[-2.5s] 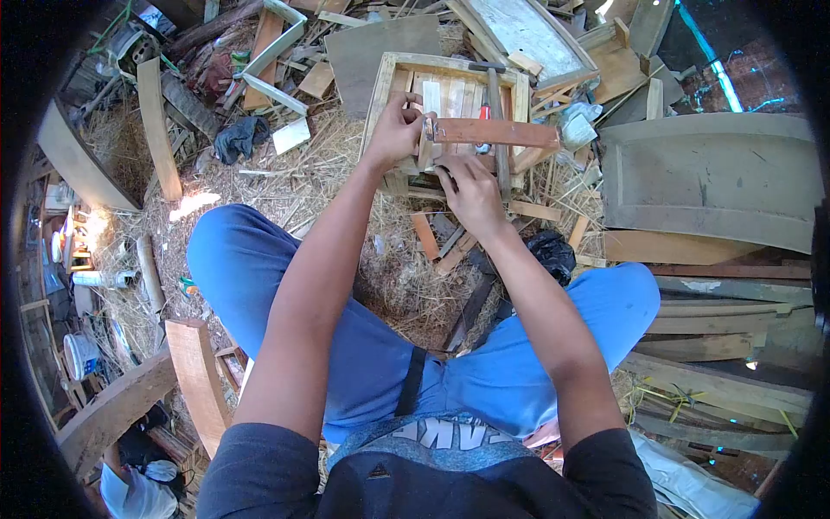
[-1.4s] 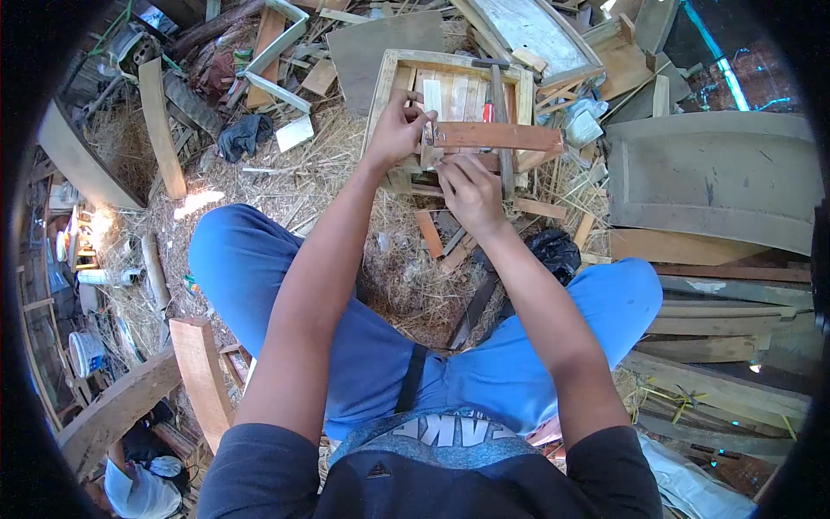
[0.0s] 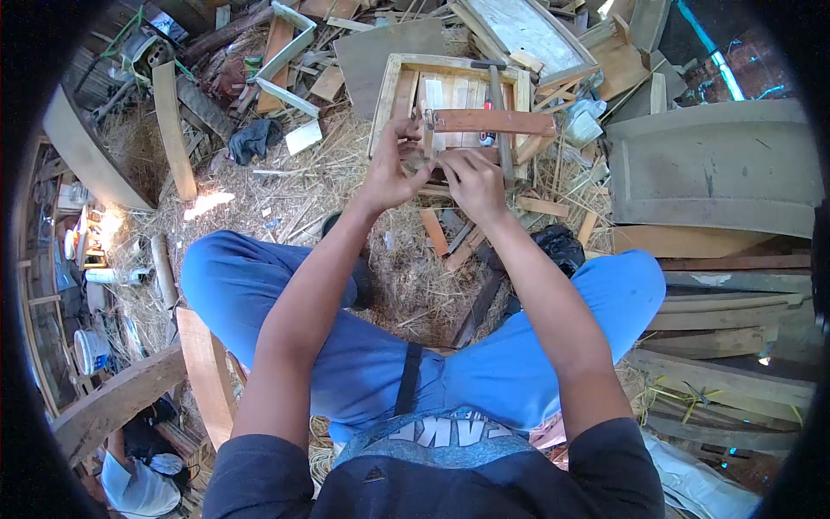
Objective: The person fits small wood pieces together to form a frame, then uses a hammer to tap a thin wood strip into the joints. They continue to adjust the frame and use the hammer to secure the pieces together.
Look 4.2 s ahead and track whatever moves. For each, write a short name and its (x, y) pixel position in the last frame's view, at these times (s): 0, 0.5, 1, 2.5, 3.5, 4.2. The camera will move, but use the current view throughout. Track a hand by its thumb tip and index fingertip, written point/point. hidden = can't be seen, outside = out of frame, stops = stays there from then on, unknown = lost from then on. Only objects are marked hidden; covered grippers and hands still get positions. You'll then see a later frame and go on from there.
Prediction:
small reddish wooden frame: (482, 135) (483, 135) (483, 135) (484, 135) (486, 134) (487, 159)
hammer with wooden handle: (499, 108) (499, 108) (499, 108) (500, 107) (483, 165) (494, 193)
left hand: (431, 162)/(417, 121) (431, 173)/(431, 160) (435, 169)/(437, 155) (436, 165)/(437, 154) (438, 165)/(437, 153) (439, 169)/(437, 164)
right hand: (446, 160)/(445, 152) (447, 161)/(445, 154) (449, 160)/(446, 152) (482, 158)/(486, 149) (496, 193)/(508, 198) (508, 213)/(504, 221)

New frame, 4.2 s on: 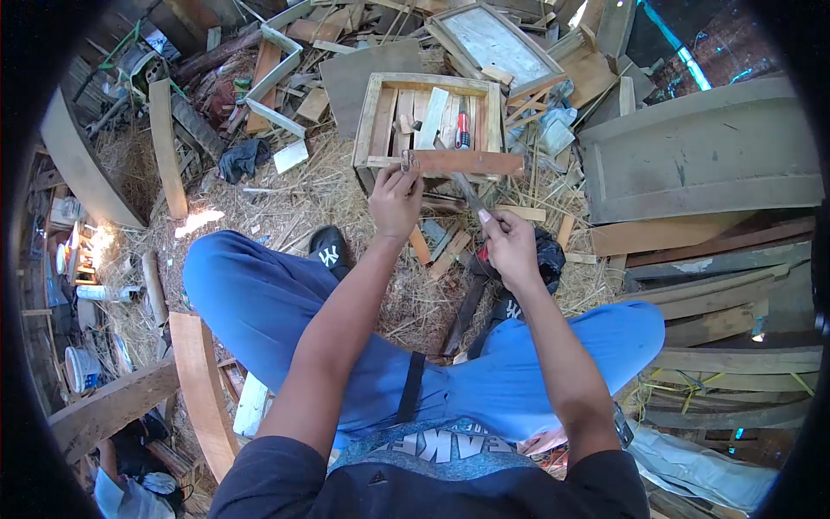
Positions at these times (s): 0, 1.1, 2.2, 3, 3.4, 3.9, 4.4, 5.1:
small reddish wooden frame: (462, 163) (454, 163) (450, 125) (446, 126) (447, 126) (446, 127) (445, 123) (451, 149)
hammer with wooden handle: (469, 195) (506, 168) (501, 116) (501, 123) (502, 120) (497, 119) (510, 107) (545, 118)
left hand: (418, 175)/(415, 170) (419, 152)/(415, 144) (418, 138)/(411, 137) (403, 131)/(395, 136) (419, 130)/(414, 123) (405, 117)/(399, 109) (407, 113)/(398, 98) (398, 130)/(400, 116)
right hand: (483, 210)/(480, 219) (533, 212)/(526, 210) (491, 138)/(496, 142) (498, 151)/(496, 162) (501, 149)/(498, 158) (496, 146)/(495, 157) (509, 141)/(505, 147) (542, 162)/(531, 175)

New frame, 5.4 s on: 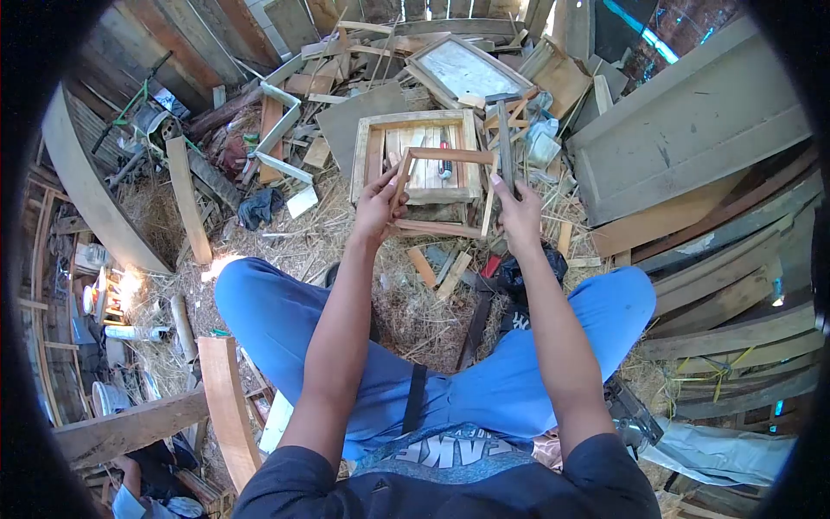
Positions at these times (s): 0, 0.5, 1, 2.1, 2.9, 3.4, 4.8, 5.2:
small reddish wooden frame: (445, 192) (454, 183) (457, 182) (447, 168) stops
hammer with wooden handle: (504, 148) (519, 155) hidden (490, 146) (419, 183) (419, 165) (526, 152) (514, 174)
left hand: (396, 175)/(401, 160) (412, 185)/(417, 163) (425, 199)/(424, 172) (418, 175)/(417, 165) stops
right hand: (496, 174)/(495, 185) (508, 167)/(500, 178) (511, 165)/(499, 177) (520, 204)/(523, 173) (499, 243)/(480, 204) (491, 241)/(480, 198) (561, 234)/(562, 195) (556, 240)/(554, 199)

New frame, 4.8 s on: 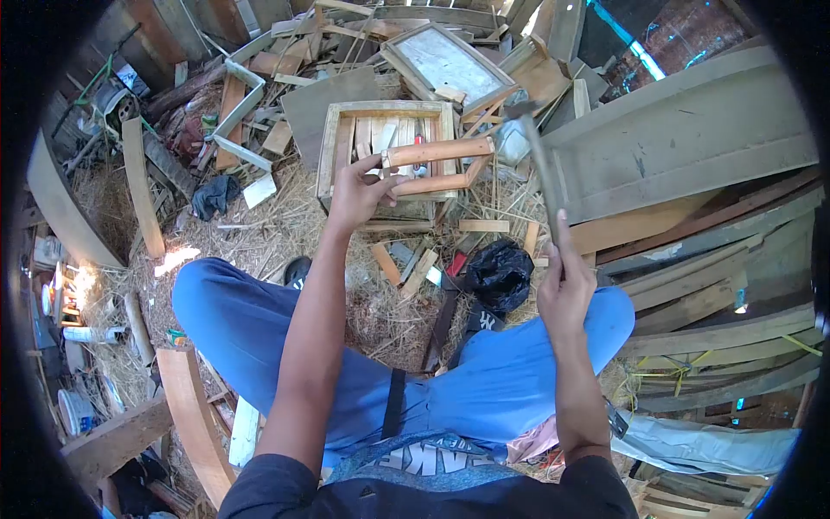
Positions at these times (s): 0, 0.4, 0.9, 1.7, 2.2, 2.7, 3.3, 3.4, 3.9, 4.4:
small reddish wooden frame: (436, 166) (433, 165) (330, 113) (384, 135) (408, 140) (415, 143) (421, 147) (419, 146) (408, 139) (403, 145)
hammer with wooden handle: (543, 171) (521, 191) (489, 103) (444, 137) stops
left hand: (400, 175)/(398, 164) (401, 172)/(396, 163) (275, 82)/(285, 98) (333, 94)/(344, 105) (353, 97)/(360, 90) (364, 97)/(377, 94) (375, 105)/(379, 101) (373, 103)/(376, 98) (355, 92)/(364, 88) (357, 93)/(367, 91)
right hand: (549, 246)/(555, 208) (542, 251)/(546, 211) (499, 138)/(506, 120) (450, 133)/(450, 120) (458, 130)/(458, 108) (468, 131)/(462, 118) (479, 124)/(479, 107) (477, 121)/(477, 103) (468, 116)/(465, 96) (461, 130)/(460, 113)

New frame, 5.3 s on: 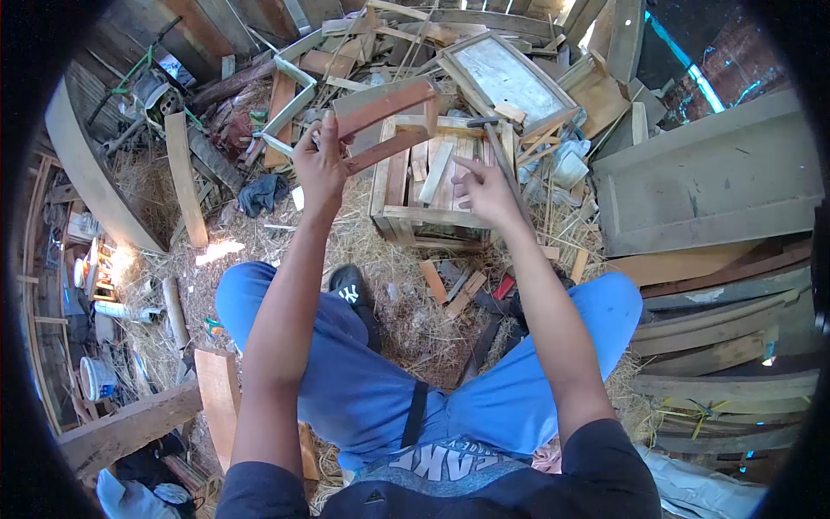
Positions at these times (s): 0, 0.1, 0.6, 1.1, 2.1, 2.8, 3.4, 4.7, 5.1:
small reddish wooden frame: (381, 127) (378, 126) (370, 123) (351, 133) (373, 146) (478, 193) (486, 230) (476, 186) (487, 167)
pale flat wood strip: (436, 173) (436, 173) (439, 165) (414, 155) (481, 127) (582, 205) (587, 203) (583, 180) (580, 187)
left hand: (333, 109)/(347, 129) (322, 108)/(341, 128) (310, 104)/(332, 124) (282, 117)/(312, 136) (292, 109)/(316, 139) (447, 119)/(439, 152) (454, 140)/(444, 181) (484, 191)/(485, 180) (458, 145)/(466, 153)
right hand: (463, 171)/(457, 155) (449, 183)/(442, 162) (430, 190)/(437, 170) (429, 190)/(425, 167) (485, 147)/(486, 133) (598, 208)/(595, 196) (609, 198)/(602, 181) (603, 197)/(595, 177) (599, 198)/(596, 181)

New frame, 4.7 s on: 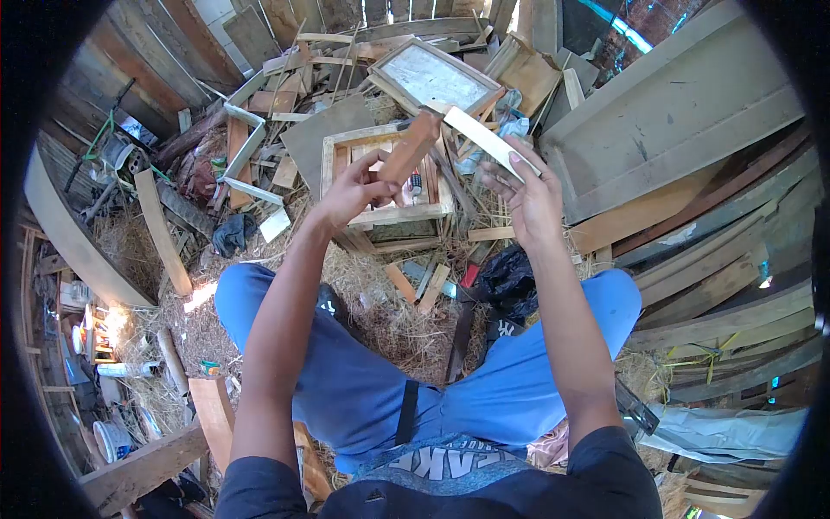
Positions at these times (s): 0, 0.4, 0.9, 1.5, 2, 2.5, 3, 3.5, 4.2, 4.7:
small reddish wooden frame: (396, 175) (402, 157) (414, 188) (403, 251) (410, 255) (408, 259) (405, 258) (401, 261) (423, 186) (418, 144)
pale flat wood strip: (492, 143) (490, 149) (482, 160) (473, 179) (471, 187) (468, 192) (467, 192) (466, 193) (511, 176) (483, 231)
left hand: (401, 177)/(404, 169) (370, 143)/(381, 149) (393, 171)/(398, 143) (398, 196)/(400, 196) (397, 196)/(405, 201) (401, 200)/(407, 205) (395, 198)/(402, 204) (395, 199)/(401, 205) (377, 151)/(386, 141) (369, 152)/(358, 125)
right hand: (513, 152)/(504, 138) (509, 154)/(505, 140) (484, 162)/(490, 143) (478, 173)/(479, 162) (474, 180)/(473, 162) (472, 182)/(468, 165) (469, 185)/(473, 154) (469, 184)/(472, 154) (533, 143)/(524, 139) (455, 179)/(463, 188)

